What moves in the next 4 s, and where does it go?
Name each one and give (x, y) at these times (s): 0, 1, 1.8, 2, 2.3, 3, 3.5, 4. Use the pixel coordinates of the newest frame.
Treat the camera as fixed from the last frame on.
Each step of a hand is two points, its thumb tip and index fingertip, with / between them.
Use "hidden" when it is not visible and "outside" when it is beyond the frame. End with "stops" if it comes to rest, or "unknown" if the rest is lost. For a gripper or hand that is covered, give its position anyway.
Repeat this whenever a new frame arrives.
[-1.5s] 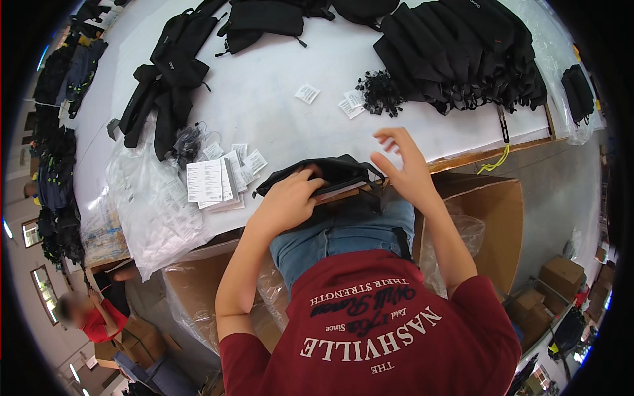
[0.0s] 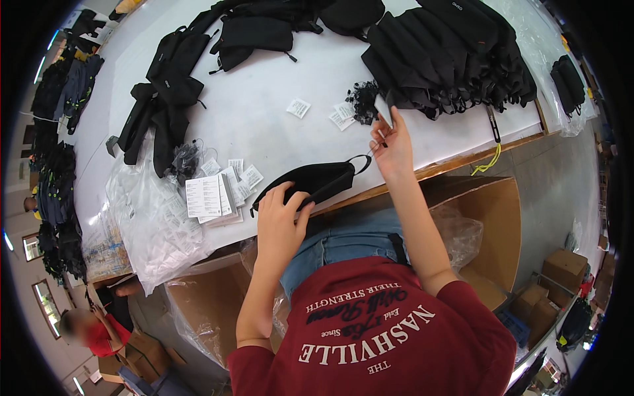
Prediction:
black zippered pouch: (312, 183) (305, 189) (295, 180) (275, 177) (272, 189) (309, 194) (318, 195) (281, 181)
left hand: (308, 204)/(303, 195) (295, 198)/(291, 193) (275, 185)/(257, 171) (269, 199)/(254, 184) (267, 197)/(283, 182) (308, 202)/(306, 184) (316, 201)/(318, 187) (267, 179)/(282, 170)
right hand: (395, 109)/(382, 116) (330, 202)/(338, 189) (326, 195)/(329, 185) (312, 199)/(310, 187) (303, 207)/(304, 196) (330, 165)/(318, 153) (339, 163)/(343, 155) (324, 235)/(328, 227)

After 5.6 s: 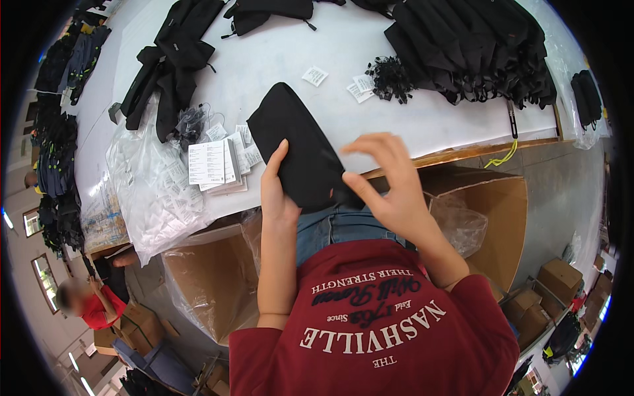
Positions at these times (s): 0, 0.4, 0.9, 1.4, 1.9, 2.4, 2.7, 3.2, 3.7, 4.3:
black zippered pouch: (297, 148) (335, 155) (339, 182) (452, 44) (456, 6) stops
black and white hang tag: (207, 162) (207, 162) (207, 162) (207, 162) (205, 158) (205, 160) (196, 163) (189, 164) (197, 157) (200, 163)
thin black tag string: hidden hidden hidden hidden hidden hidden (404, 100) (405, 49) (370, 110) (343, 123)
left hand: (281, 144)/(300, 139) (290, 165)/(273, 145) (287, 184)/(289, 170) (221, 160)/(230, 147) (216, 155)/(186, 154) (223, 163)/(186, 157) (213, 164)/(180, 159) (200, 163)/(174, 163) (200, 159)/(181, 155) (214, 163)/(200, 161)
right hand: (347, 185)/(349, 163) (356, 189)/(349, 143) (391, 177)/(377, 163) (504, 83)/(498, 62) (475, 12)/(484, 13) (404, 103)/(412, 101) (402, 101)/(409, 100) (411, 53)/(415, 50) (399, 112)/(400, 102) (349, 127)/(352, 123)

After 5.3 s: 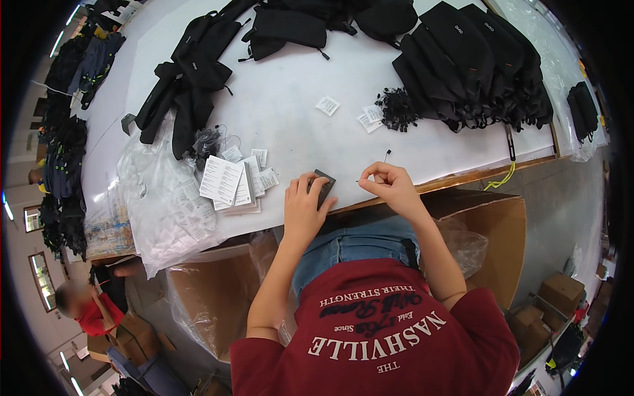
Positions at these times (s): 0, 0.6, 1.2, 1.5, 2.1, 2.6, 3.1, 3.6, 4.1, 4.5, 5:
black zippered pouch: (199, 106) (199, 106) (199, 106) (199, 106) (183, 107) (291, 96) (330, 139) (329, 140) (333, 135) (338, 140) (340, 138)
black zippered pouch: (182, 134) (182, 134) (182, 134) (182, 134) (215, 145) (269, 166) (310, 167) stops
black and white hang tag: (322, 188) (330, 197) (336, 210) (339, 228) (363, 205) (370, 226) (361, 212) (351, 207) (350, 206) (363, 211) (365, 211)
thin black tag string: (376, 170) (352, 183) (342, 183) (339, 195) (362, 178) (369, 194) (366, 188) (333, 189) (332, 188) (347, 194) (361, 202)
left hand: (329, 198)/(325, 181) (330, 195)/(328, 180) (330, 197)/(331, 182) (329, 197)/(332, 195) (191, 114)/(179, 103) (256, 115)/(263, 101) (306, 181)/(316, 169) (322, 197)/(320, 187) (311, 195)/(308, 192) (327, 203)/(325, 197) (350, 212)/(346, 209)
right hand: (361, 182)/(362, 182) (345, 185)/(348, 181) (342, 186)/(344, 190) (338, 198)/(340, 204) (371, 174)/(369, 183) (380, 196)/(379, 202) (369, 196)/(369, 198) (340, 192)/(340, 190) (358, 191)/(353, 181) (371, 195)/(368, 190) (373, 199)/(372, 190)

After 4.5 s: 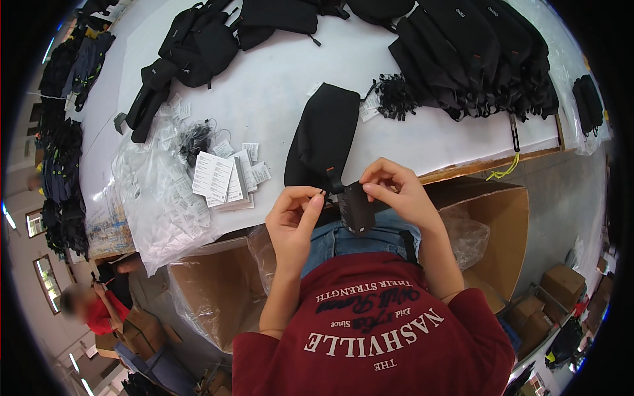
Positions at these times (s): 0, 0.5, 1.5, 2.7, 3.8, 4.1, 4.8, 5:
black zippered pouch: (330, 132) (331, 131) (331, 132) (345, 150) (345, 204) (344, 206) (319, 176) (313, 172)
black and white hang tag: (357, 208) (357, 209) (348, 183) (389, 222) hidden hidden (372, 190) (390, 178)
thin black tag string: (341, 189) (354, 198) (356, 201) (376, 223) hidden hidden hidden (370, 167)
left hand: (319, 199)/(317, 193) (343, 209)/(339, 206) (353, 214)/(350, 211) (383, 260)/(386, 255) (335, 218)/(346, 207) (331, 223)/(342, 211) (312, 206)/(312, 191) (314, 192)/(312, 180)
right hand: (366, 189)/(364, 183) (367, 196)/(366, 186) (359, 194)/(361, 187) (368, 157)/(361, 169) (370, 217)/(379, 211) (367, 205)/(376, 198) (364, 202)/(375, 163) (386, 182)/(389, 173)

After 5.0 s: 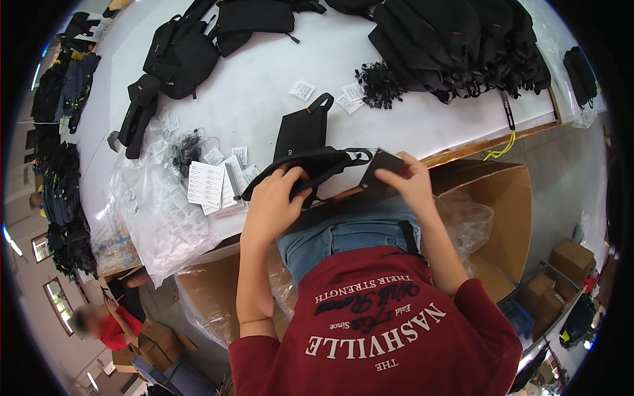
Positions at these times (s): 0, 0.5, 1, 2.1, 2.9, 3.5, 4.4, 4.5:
black zippered pouch: (302, 171) (302, 169) (305, 172) (337, 224) (316, 179) (292, 179) stops
black and white hang tag: (382, 169) (436, 138) (372, 114) hidden hidden hidden hidden hidden
thin black tag string: (361, 160) (388, 146) (370, 157) hidden hidden hidden hidden hidden
left hand: (305, 191)/(302, 179) (305, 185)/(302, 174) (310, 192)/(307, 181) (256, 179)/(246, 165) (284, 192)/(254, 170) (269, 190)/(284, 168) (284, 173)/(304, 161) (281, 171)/(299, 160)
right hand: (378, 174)/(381, 164) (437, 149)/(435, 141) (381, 110)/(375, 126) (362, 243)/(372, 226) (355, 214)/(360, 201) (376, 167)/(365, 176) (340, 220)/(347, 212) (339, 227)/(347, 218)

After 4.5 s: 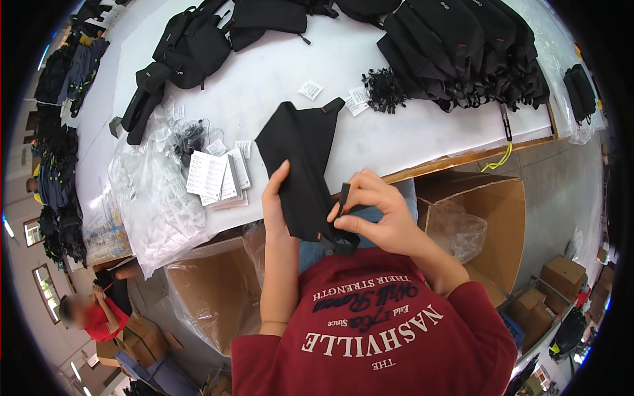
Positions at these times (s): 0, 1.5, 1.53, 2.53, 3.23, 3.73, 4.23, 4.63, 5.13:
black zippered pouch: (298, 176) (331, 193) (331, 196) outside (484, 9) stops
black and white hang tag: (206, 175) (206, 175) (206, 175) (206, 175) (207, 175) (209, 175) (204, 177) (206, 178) (213, 190)
thin black tag string: hidden hidden hidden hidden hidden (390, 108) (394, 112) (425, 124) (406, 107)
left hand: (285, 164)/(303, 155) (290, 191)/(267, 159) (291, 192)/(267, 159) (252, 177)/(233, 166) (220, 180)/(190, 184) (207, 176)/(183, 181) (203, 181)/(176, 178) (197, 185)/(186, 185) (205, 190)/(198, 182)
right hand: (340, 221)/(349, 213) (366, 203)/(355, 164) (369, 203)/(357, 164) (524, 12)/(522, 6) (390, 114)/(397, 113) (390, 110)/(397, 110) (397, 117)/(403, 116) (444, 142)/(449, 140) (408, 107)/(412, 104)

